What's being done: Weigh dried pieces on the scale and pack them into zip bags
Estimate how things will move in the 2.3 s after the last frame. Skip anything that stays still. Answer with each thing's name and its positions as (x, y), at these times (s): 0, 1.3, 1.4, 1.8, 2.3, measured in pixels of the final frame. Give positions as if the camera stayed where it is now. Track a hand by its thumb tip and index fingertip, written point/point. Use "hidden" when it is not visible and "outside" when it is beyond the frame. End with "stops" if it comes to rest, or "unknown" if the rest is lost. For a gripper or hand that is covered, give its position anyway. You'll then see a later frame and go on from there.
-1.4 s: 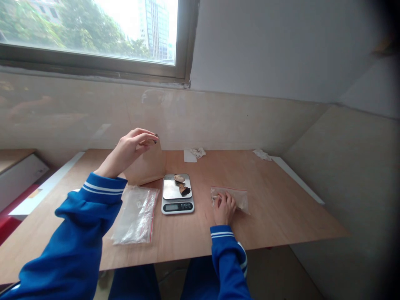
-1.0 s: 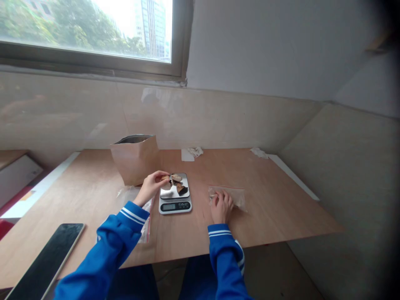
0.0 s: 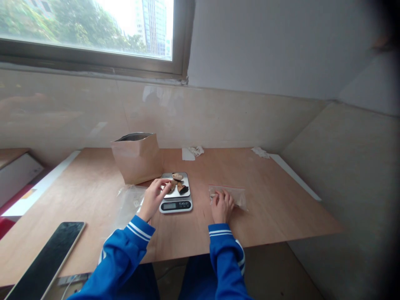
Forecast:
left hand: (170, 186)/(171, 183) (152, 201)/(154, 198) (149, 208)/(151, 205) (149, 216)/(149, 208) (149, 212)/(148, 202)
right hand: (217, 196)/(216, 192) (218, 196)/(216, 192) (217, 197)/(216, 192) (217, 197)/(215, 193) (210, 201)/(205, 195)

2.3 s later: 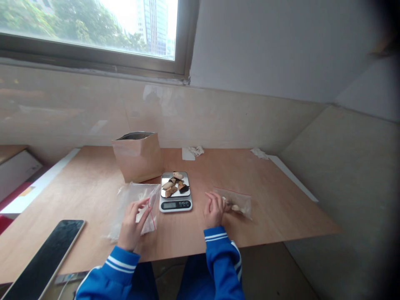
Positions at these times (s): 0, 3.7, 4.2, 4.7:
clear zip bag with red seal: (138, 208) (130, 208) (123, 211) (125, 210)
brown and black dried piece: (183, 187) (154, 200) (152, 204) (152, 203)
tan dried slice with dark rind: (170, 192) (149, 198) stops
left hand: (149, 211)/(149, 201) (141, 202)/(141, 194) stops
right hand: (210, 201)/(205, 195) (164, 196)/(159, 193) (170, 192)/(166, 182) (170, 188)/(170, 182)

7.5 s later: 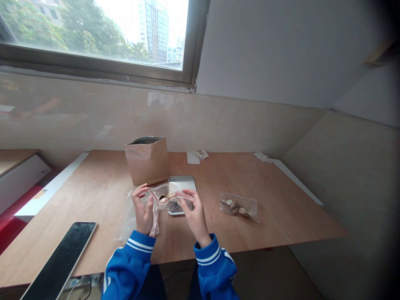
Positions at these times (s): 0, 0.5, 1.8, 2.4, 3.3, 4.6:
clear zip bag with red seal: (169, 202) (178, 206) (182, 214) (182, 211) (180, 211) (179, 215)
left hand: (151, 196)/(148, 189) (166, 202)/(168, 199) (164, 206)/(165, 206) (162, 204)/(163, 204) (165, 206)/(162, 202) (166, 210)/(165, 210)
right hand: (182, 199)/(183, 192) (194, 195)/(186, 191) (203, 200)/(197, 201) (206, 200)/(200, 201) (200, 203)/(197, 202) (194, 206)/(194, 200)

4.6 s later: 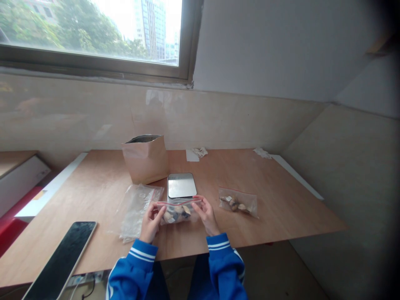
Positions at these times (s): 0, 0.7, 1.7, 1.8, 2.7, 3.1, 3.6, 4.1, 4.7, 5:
left hand: (165, 208)/(164, 208) (165, 207)/(164, 207) (166, 208)/(167, 205) (166, 208)/(167, 205) (170, 211)/(171, 209) (170, 211)/(171, 211) (172, 212)/(175, 210) (169, 210)/(171, 208) stops
right hand: (193, 204)/(193, 198) (193, 204)/(194, 206) (188, 207)/(188, 207) (189, 207)/(189, 207) (185, 209)/(183, 206) (184, 210)/(185, 211) (185, 209)/(185, 210) (186, 207)/(186, 208) (185, 208)/(186, 209) (186, 207)/(185, 206)

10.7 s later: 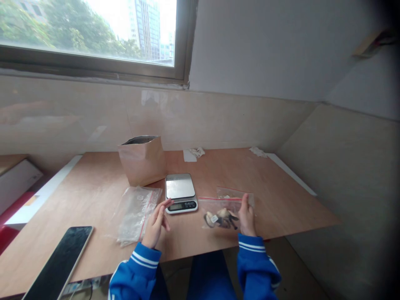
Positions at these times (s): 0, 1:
left hand: (165, 208)/(170, 200) (142, 178)/(118, 167)

